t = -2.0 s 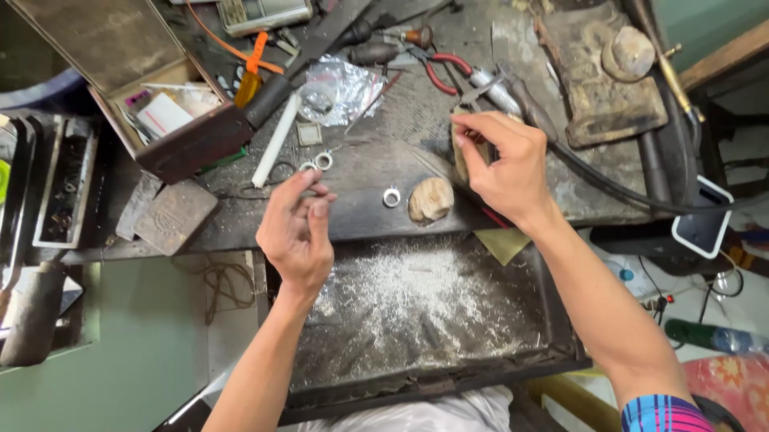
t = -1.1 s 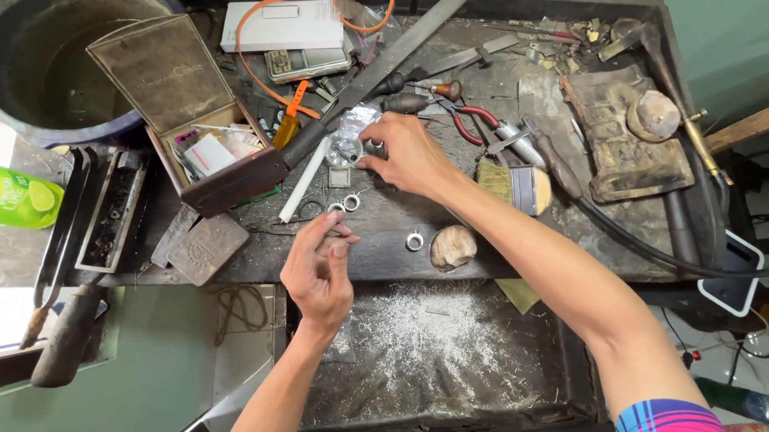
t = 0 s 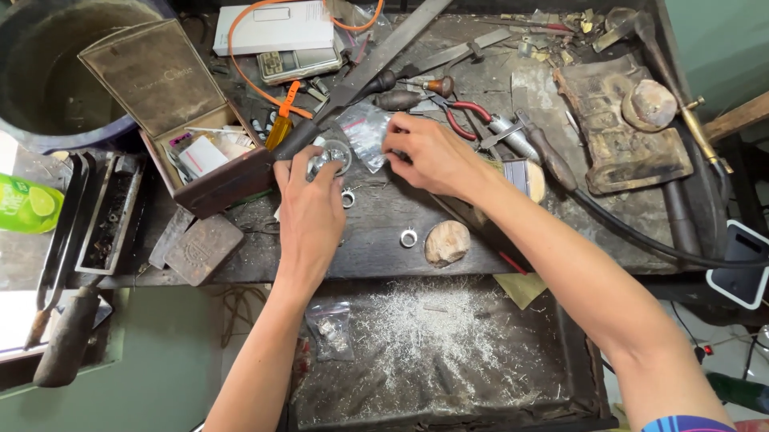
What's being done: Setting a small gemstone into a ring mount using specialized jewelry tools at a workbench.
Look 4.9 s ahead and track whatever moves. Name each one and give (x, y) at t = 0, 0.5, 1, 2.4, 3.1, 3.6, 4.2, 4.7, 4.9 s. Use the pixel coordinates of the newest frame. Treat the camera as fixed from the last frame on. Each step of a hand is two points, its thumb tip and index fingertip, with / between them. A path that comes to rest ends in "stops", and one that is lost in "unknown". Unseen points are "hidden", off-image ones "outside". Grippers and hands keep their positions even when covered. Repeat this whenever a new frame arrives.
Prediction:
bunch of small zip bags with gems: (367, 134) (369, 122) (365, 131) (382, 140) stops
left hand: (334, 182)/(338, 170) (329, 182)/(336, 176) (327, 174)/(332, 158) (378, 167)/(379, 153) (379, 169)/(379, 157) (383, 167)/(381, 160) (382, 168)/(380, 163) (388, 172)/(389, 168) (398, 182)/(395, 169)
right hand: (390, 161)/(391, 155) (386, 165)/(365, 140) (383, 160)/(386, 158) (336, 280)/(330, 263) (374, 249)/(381, 253) (404, 236)/(390, 229) (401, 250)/(407, 245) (420, 155)/(434, 115) (416, 155)/(416, 156)

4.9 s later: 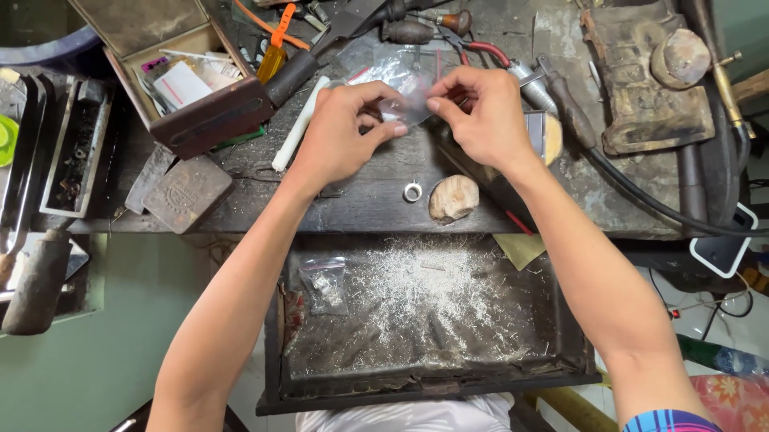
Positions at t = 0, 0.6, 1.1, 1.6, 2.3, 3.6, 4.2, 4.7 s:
tiny clear zip bag: (408, 102) (422, 103) (436, 102) (438, 111) (440, 116) (409, 86) (421, 96) (428, 124)
left hand: (408, 127)/(406, 112) (432, 119)/(434, 107) (429, 121)/(431, 119) (435, 124)/(420, 131) (437, 123)/(418, 136) (426, 98)/(421, 85) (433, 102)/(440, 91) (442, 123)/(414, 136)
right hand: (428, 100)/(429, 101) (443, 100)/(445, 106) (444, 114)/(447, 105) (450, 113)/(459, 127) (452, 116)/(461, 126) (462, 142)/(453, 129) (476, 96)/(477, 102) (439, 116)/(440, 113)

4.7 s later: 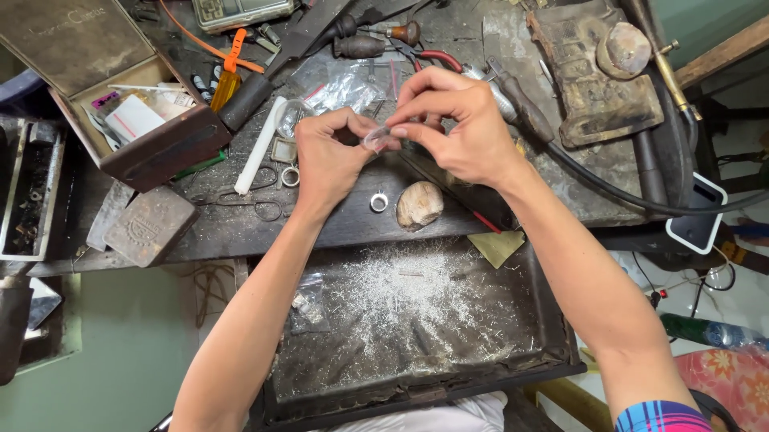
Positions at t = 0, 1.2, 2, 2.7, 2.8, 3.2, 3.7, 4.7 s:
wide paintbrush: (510, 132) (510, 132) (486, 150) (508, 56) stops
bunch of small zip bags with gems: (342, 86) (342, 86) (342, 86) (342, 86) (342, 86) (321, 94) (323, 96) (338, 91)
clear zip bag with red strip: (380, 77) (380, 77) (380, 77) (417, 73) (423, 73) (436, 63) (441, 74) (471, 80)
small white rectangular gem tray: hidden hidden hidden hidden hidden hidden (404, 97) (403, 118)
left hand: (394, 133)/(368, 149) (404, 131)/(398, 122) (360, 141)/(347, 134) (389, 143)/(380, 146) (401, 136)/(392, 142) (406, 69)/(388, 54) (381, 121)/(393, 131) (387, 130)/(390, 104)
right hand: (389, 127)/(388, 124) (396, 130)/(398, 135) (467, 180)/(473, 115) (423, 139)/(403, 104) (428, 126)/(412, 124) (458, 49)/(449, 51) (447, 106)/(430, 89) (448, 119)/(423, 111)

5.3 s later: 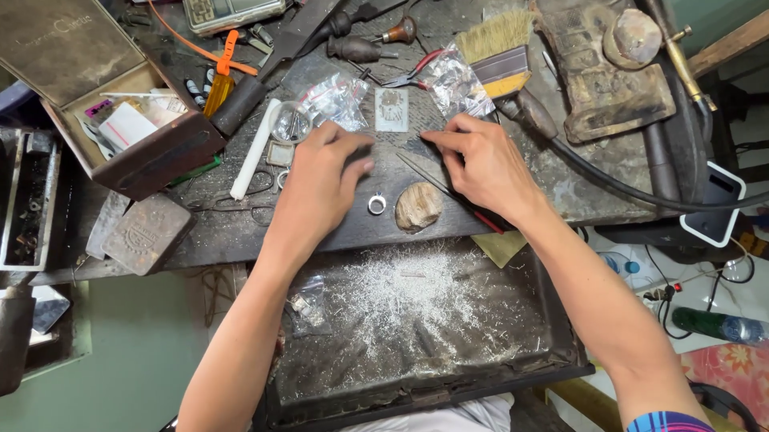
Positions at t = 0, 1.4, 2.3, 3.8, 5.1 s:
silver ring with blue stone: (376, 205) (406, 179) (412, 178) (423, 176) (423, 177)
left hand: (369, 161)/(372, 145) (405, 186)/(402, 171) (421, 193)/(414, 169) (432, 186)/(436, 163) (430, 186)/(434, 176)
right hand: (445, 150)/(424, 143) (449, 145)/(431, 139) (450, 144)/(432, 137) (463, 182)/(442, 178) (458, 184)/(438, 182)

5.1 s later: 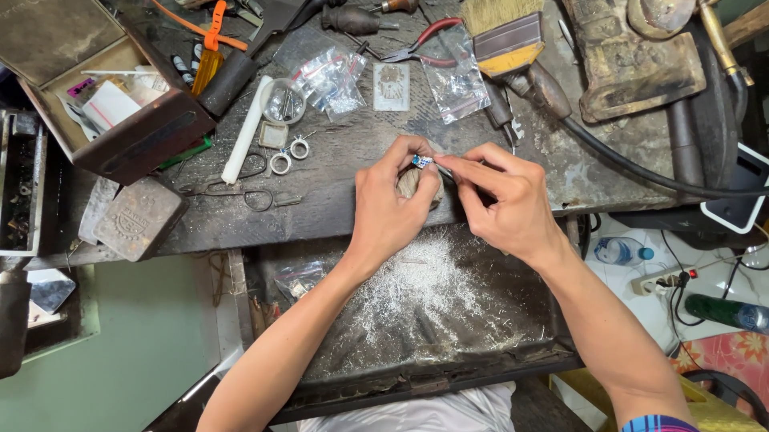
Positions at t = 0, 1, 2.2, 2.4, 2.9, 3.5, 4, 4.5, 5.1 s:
graver with round wooden knob: (400, 5) (400, 5) (400, 5) (400, 5) (400, 5) (400, 5) (400, 5) outside (393, 15)
right hand: (460, 168)/(438, 166) (460, 169)/(439, 173) (461, 166)/(439, 167) (459, 167)/(440, 175) (471, 165)/(450, 186) (471, 162)/(448, 189) (432, 103)/(426, 97) (422, 18)/(398, 16) (451, 83)/(434, 65)

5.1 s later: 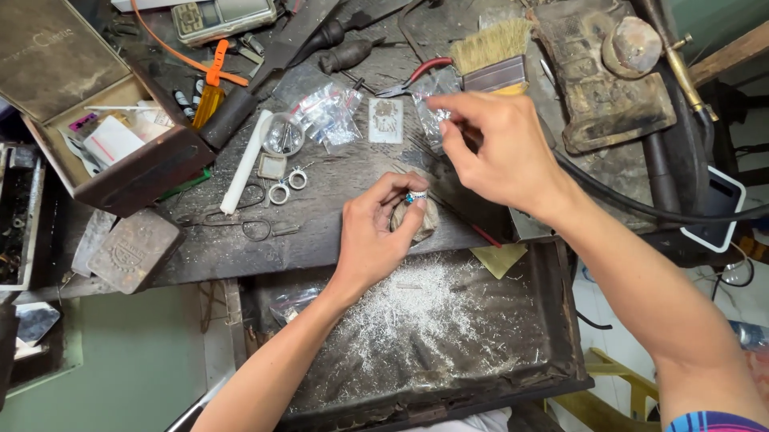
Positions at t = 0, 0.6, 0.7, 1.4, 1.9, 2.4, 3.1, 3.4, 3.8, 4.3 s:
graver with round wooden knob: (388, 58) (383, 90) (338, 150) stops
dark-handled setting tool: (346, 55) (346, 55) (341, 58) (418, 91) (472, 205) stops
right hand: (444, 122)/(428, 105) (397, 67)/(373, 46) (390, 60)/(351, 30) (407, 82)/(416, 79) (451, 201)/(431, 187) (452, 213)/(436, 201) (452, 209)/(434, 200) stops

